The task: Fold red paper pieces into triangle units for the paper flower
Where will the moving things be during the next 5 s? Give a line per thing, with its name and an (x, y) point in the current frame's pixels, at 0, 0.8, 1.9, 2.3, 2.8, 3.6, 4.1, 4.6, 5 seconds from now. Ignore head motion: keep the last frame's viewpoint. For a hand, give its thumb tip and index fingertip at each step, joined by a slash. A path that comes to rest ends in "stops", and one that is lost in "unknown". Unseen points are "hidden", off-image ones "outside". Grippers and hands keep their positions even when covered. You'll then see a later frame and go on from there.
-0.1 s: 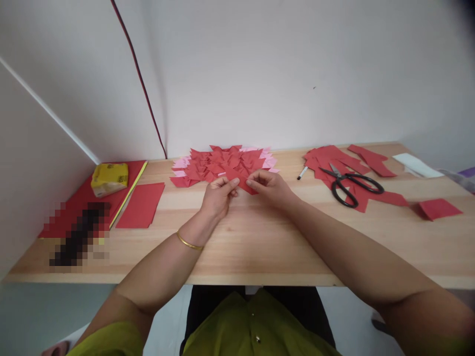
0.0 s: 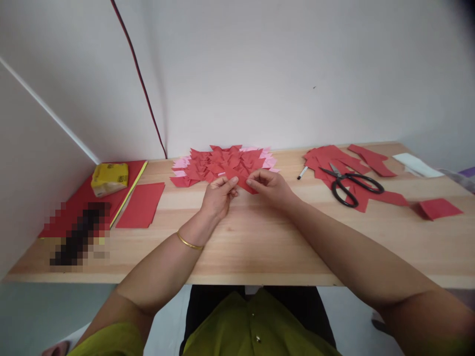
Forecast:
left hand: (239, 179)/(232, 185) (248, 188)/(244, 186) (243, 183)/(239, 187) (239, 180)/(234, 186) (241, 180)/(237, 187) (237, 180)/(233, 182) (241, 185)/(238, 180) (245, 188)/(240, 183) (245, 187)/(241, 181)

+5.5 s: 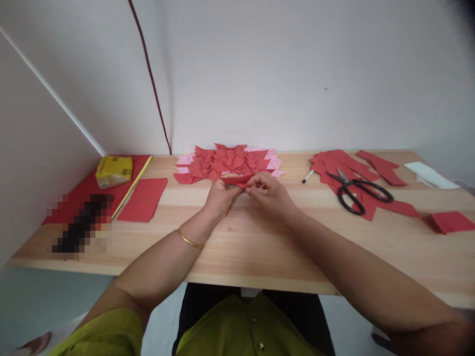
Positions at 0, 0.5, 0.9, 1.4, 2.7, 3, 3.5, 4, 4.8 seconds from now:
folded red paper piece: (239, 181) (243, 184) (240, 185) (239, 184) (249, 188) (249, 187) (248, 191) stops
left hand: (249, 187)/(245, 179) (248, 185)/(248, 183) (247, 185)/(247, 183) (249, 188)/(248, 183) (253, 194)/(249, 191) (249, 187)/(249, 190) (250, 187)/(245, 188) (250, 185)/(246, 188) (242, 177)/(237, 186)
right hand: (249, 189)/(249, 187) (252, 184)/(252, 184) (252, 186)/(248, 186) (252, 187)/(251, 190) (252, 188)/(257, 192) (254, 185)/(257, 191) (253, 188)/(256, 195) (252, 190)/(255, 197) (257, 193)/(259, 197)

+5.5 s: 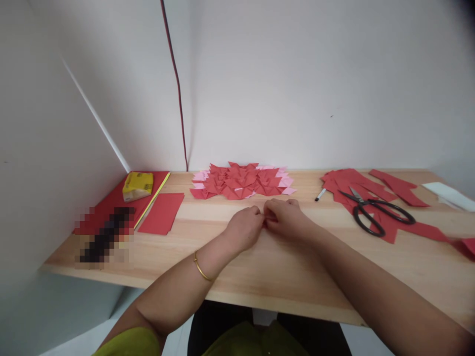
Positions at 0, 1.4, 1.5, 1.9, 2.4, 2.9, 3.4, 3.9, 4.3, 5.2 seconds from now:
left hand: (262, 223)/(262, 225) (288, 272)/(268, 229) (289, 273)/(269, 228) (291, 272)/(268, 228) (292, 272)/(268, 224) (289, 268)/(270, 228) (276, 244)/(261, 239) (256, 222)/(254, 217) (259, 220)/(258, 218) (263, 222)/(262, 228)
right hand: (269, 219)/(269, 217) (271, 214)/(272, 216) (268, 215)/(270, 217) (271, 221)/(271, 220) (274, 222)/(271, 221) (274, 224)/(278, 224) (284, 227)/(277, 224) (279, 226)/(276, 222) (271, 216)/(268, 217) (269, 227)/(272, 227)

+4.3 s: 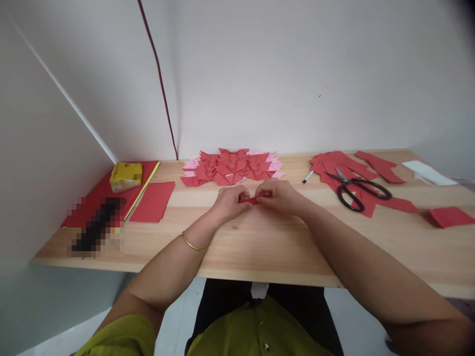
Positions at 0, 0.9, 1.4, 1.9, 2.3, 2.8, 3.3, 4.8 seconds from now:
folded red paper piece: (253, 201) (254, 211) (254, 209) (257, 204) (256, 202) (249, 197) (249, 200) (255, 195)
left hand: (249, 203)/(248, 202) (253, 205)/(252, 211) (254, 206)/(252, 210) (253, 209)/(255, 209) (250, 208)/(249, 207) (248, 201)/(251, 196) (250, 194)/(257, 190) (252, 186)/(247, 196)
right hand: (261, 199)/(258, 200) (259, 209)/(262, 209) (256, 209)/(261, 211) (256, 210)/(262, 212) (261, 207)/(263, 209) (261, 198)/(260, 194) (259, 191)/(258, 194) (258, 190)/(260, 195)

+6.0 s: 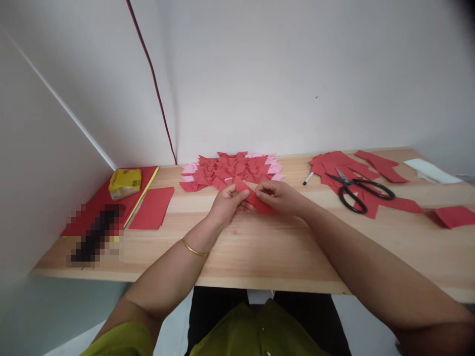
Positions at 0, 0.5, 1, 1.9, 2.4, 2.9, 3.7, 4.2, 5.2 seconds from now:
left hand: (252, 191)/(248, 193) (255, 192)/(251, 195) (253, 190)/(248, 196) (250, 188)/(246, 189) (249, 187)/(244, 187) (247, 185)/(241, 188) (248, 188)/(245, 192) (255, 196)/(251, 198) (251, 206)/(260, 207)

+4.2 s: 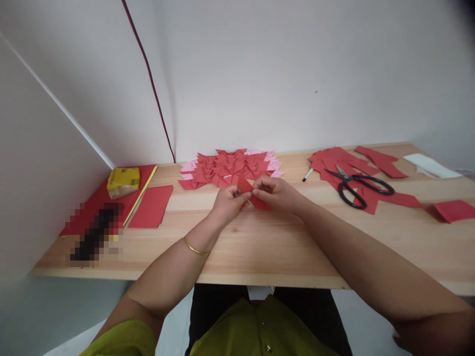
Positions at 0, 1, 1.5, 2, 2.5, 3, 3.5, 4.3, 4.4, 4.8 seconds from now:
folded red paper piece: (252, 195) (258, 203) (258, 200) (262, 203) (260, 203) (255, 203) (262, 205) (252, 204) stops
left hand: (254, 193)/(250, 195) (251, 203)/(259, 204) (253, 202)/(257, 202) (253, 204)/(255, 202) (246, 204)/(254, 200) (242, 204)/(253, 200) (240, 205)/(252, 199) (237, 202)/(246, 198) (235, 201)/(242, 199) (244, 202)/(241, 195)
right hand: (253, 192)/(257, 194) (257, 199)/(259, 198) (260, 203)/(261, 202) (267, 205)/(271, 201) (269, 205)/(269, 200) (266, 209)/(260, 212) unknown

